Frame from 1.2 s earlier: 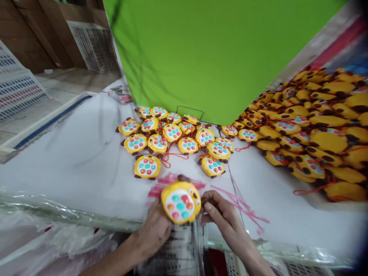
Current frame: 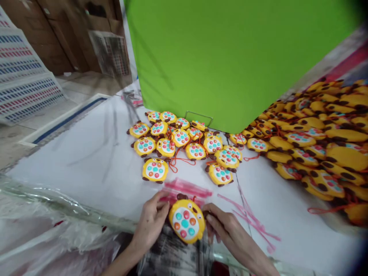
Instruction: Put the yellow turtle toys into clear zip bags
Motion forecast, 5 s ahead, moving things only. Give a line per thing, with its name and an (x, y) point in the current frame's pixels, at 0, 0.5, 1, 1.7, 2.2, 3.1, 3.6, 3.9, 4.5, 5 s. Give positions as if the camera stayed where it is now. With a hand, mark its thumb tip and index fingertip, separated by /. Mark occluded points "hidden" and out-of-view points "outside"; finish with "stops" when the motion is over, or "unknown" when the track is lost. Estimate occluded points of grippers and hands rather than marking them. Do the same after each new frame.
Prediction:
yellow turtle toy: (187, 221) (191, 227) (183, 237) (179, 257) (175, 255) (175, 260) (175, 256) (176, 256) (176, 256) (177, 264)
clear plastic bag: (175, 247) (183, 249) (181, 236) (179, 244) (178, 245) (178, 248) (177, 247) (177, 246) (177, 247) (178, 252)
left hand: (170, 201)/(172, 195) (174, 204)/(173, 211) (171, 196)/(170, 201) (168, 200)/(169, 205) (165, 200)/(166, 204) (164, 203)/(164, 207) (166, 207)/(170, 211) (166, 207)/(169, 213) (165, 206)/(165, 212) (165, 209)/(165, 215)
right hand: (207, 212)/(202, 218) (207, 214)/(200, 219) (193, 232)/(189, 229) (181, 240)/(181, 243) (180, 227)/(174, 211) (179, 229)/(177, 232) (176, 223)/(168, 213) (184, 214)/(172, 204) (182, 222)/(176, 223) (175, 226)/(175, 236)

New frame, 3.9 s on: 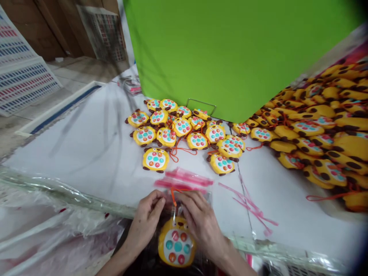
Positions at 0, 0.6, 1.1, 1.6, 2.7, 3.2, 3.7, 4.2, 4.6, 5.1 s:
clear plastic bag: (178, 233) (178, 235) (179, 239) (177, 237) (177, 240) (177, 241) (179, 237) (179, 236) (180, 237) (174, 238)
pink peel-off strip: hidden hidden hidden hidden (164, 196) (199, 193) (229, 189) hidden hidden hidden
left hand: (167, 197)/(170, 203) (166, 197)/(166, 202) (165, 199)/(166, 205) (164, 198)/(164, 203) (163, 199)/(167, 202) (166, 202)/(173, 208) (163, 202)/(165, 209) (163, 203)/(162, 206) (163, 202)/(162, 205) (159, 209)/(152, 214)
right hand: (184, 204)/(173, 195) (183, 212)/(177, 213) (175, 214)/(176, 224) (182, 212)/(168, 204) (172, 214)/(170, 220) (168, 202)/(165, 205) (232, 194)/(230, 194) (214, 208)/(211, 204) (202, 208)/(203, 212) (210, 212)/(201, 217)

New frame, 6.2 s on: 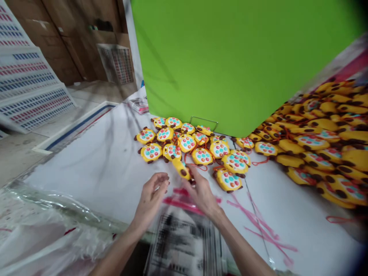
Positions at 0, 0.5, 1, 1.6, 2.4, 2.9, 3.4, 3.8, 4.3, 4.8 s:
yellow turtle toy: (181, 169) (204, 190) (195, 208) (186, 202) (204, 189) (207, 249) (198, 229) (193, 211) (201, 220) (205, 246)
clear plastic bag: (183, 242) (183, 242) (183, 242) (183, 242) (183, 242) (198, 254) (200, 257) (203, 259) (202, 261) (206, 262)
left hand: (167, 180)/(169, 178) (177, 203)/(180, 207) (196, 210)/(184, 184) (188, 206)/(183, 190) (185, 223)/(189, 220) (193, 232)/(193, 231) unknown
right hand: (183, 178)/(183, 165) (216, 189)/(204, 186) (205, 215)/(196, 203) (195, 232)/(190, 209) (226, 184)/(222, 186) (224, 226)/(219, 230) (221, 229)/(216, 229) (213, 224)/(208, 217) (224, 226)/(217, 222) (217, 229)/(205, 227)

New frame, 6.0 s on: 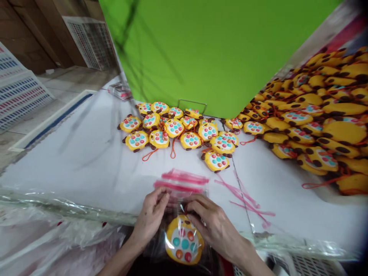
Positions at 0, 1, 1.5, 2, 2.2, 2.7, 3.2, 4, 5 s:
yellow turtle toy: (184, 241) (186, 241) (186, 240) (187, 239) (188, 241) (141, 161) (96, 84) hidden hidden
yellow turtle toy: (223, 145) (223, 145) (223, 145) (223, 145) (223, 145) (223, 145) (222, 143) (209, 164) (181, 166)
clear plastic bag: (181, 234) (184, 234) (185, 233) (187, 237) (187, 238) (141, 160) (97, 84) hidden hidden
pink peel-off strip: hidden (223, 185) (244, 210) hidden hidden hidden hidden hidden hidden
left hand: (172, 194)/(174, 196) (170, 202)/(173, 206) (172, 202)/(170, 204) (167, 202)/(166, 201) (166, 203)/(165, 209) unknown
right hand: (189, 214)/(186, 215) (224, 192)/(221, 193) (249, 215)/(242, 212) (207, 210)/(206, 213) (212, 212)/(204, 215) (230, 186)/(222, 183) (227, 141)/(232, 141) (225, 153)/(216, 146) (205, 182)/(199, 163)

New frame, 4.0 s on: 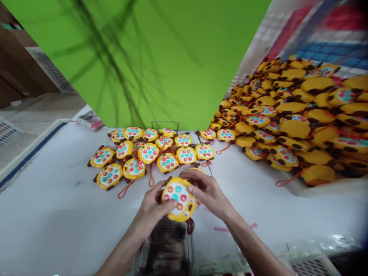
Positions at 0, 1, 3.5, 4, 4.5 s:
yellow turtle toy: (178, 199) (148, 210) (173, 268) (171, 209) (171, 218)
left hand: (175, 197)/(173, 182) (152, 220)/(167, 212) (175, 231)/(178, 224) (174, 236)/(183, 228) (149, 215)/(152, 207)
right hand: (189, 187)/(183, 176) (171, 227)/(169, 198) (186, 241)/(185, 247) (188, 211)/(185, 208) (190, 215)/(188, 218)

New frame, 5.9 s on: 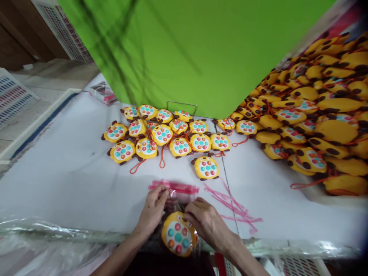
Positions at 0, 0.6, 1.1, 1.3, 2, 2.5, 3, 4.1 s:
yellow turtle toy: (206, 167) (206, 167) (206, 167) (206, 167) (206, 167) (206, 167) (206, 168) (194, 186)
clear plastic bag: (175, 226) (174, 230) (177, 227) (179, 226) (180, 232) (175, 229) hidden hidden
pink peel-off strip: hidden hidden (241, 202) (243, 193) (243, 193) (243, 193) hidden hidden
left hand: (170, 191)/(172, 196) (170, 200)/(178, 201) (168, 196)/(169, 202) (168, 197)/(168, 201) (164, 201)/(164, 206) (157, 205)/(150, 211) (152, 206)/(153, 196) (177, 202)/(179, 203)
right hand: (187, 212)/(188, 219) (171, 197)/(169, 201) (244, 202)/(243, 205) (262, 217)/(260, 215) (202, 207)/(200, 211) (212, 199)/(204, 199) (206, 162)/(208, 160) (213, 204)/(204, 198)

